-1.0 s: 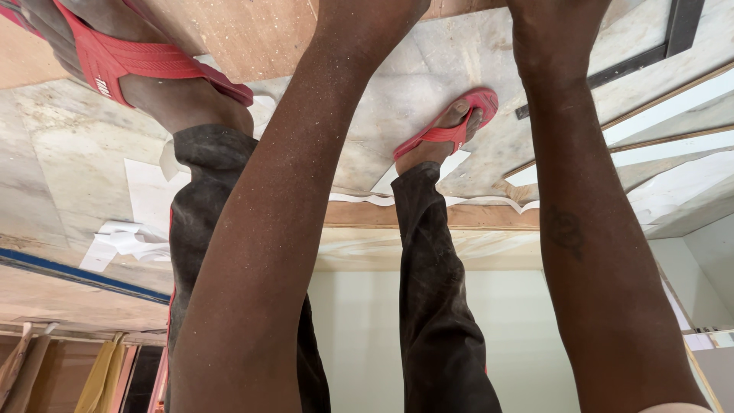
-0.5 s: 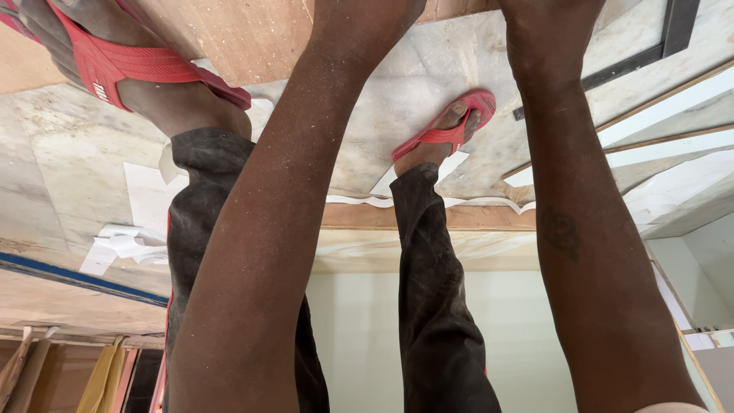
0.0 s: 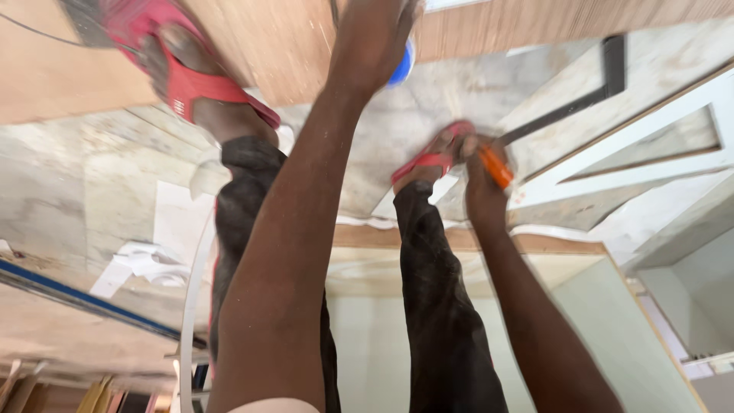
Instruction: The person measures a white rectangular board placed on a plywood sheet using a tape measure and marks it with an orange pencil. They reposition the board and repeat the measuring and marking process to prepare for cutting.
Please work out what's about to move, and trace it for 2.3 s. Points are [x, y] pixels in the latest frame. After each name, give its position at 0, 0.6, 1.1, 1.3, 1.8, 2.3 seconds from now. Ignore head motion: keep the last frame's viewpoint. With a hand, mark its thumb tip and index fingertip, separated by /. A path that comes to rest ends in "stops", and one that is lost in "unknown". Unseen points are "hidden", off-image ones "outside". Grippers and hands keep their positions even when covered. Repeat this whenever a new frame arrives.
blue tape measure: [399, 63] outside hidden hidden hidden hidden
orange pencil: [495, 166] [566, 315] hidden hidden hidden hidden
left hand: [408, 19]/[401, 16] [257, 345]/[265, 313] unknown
right hand: [470, 147]/[465, 148] [507, 273]/[444, 214] unknown

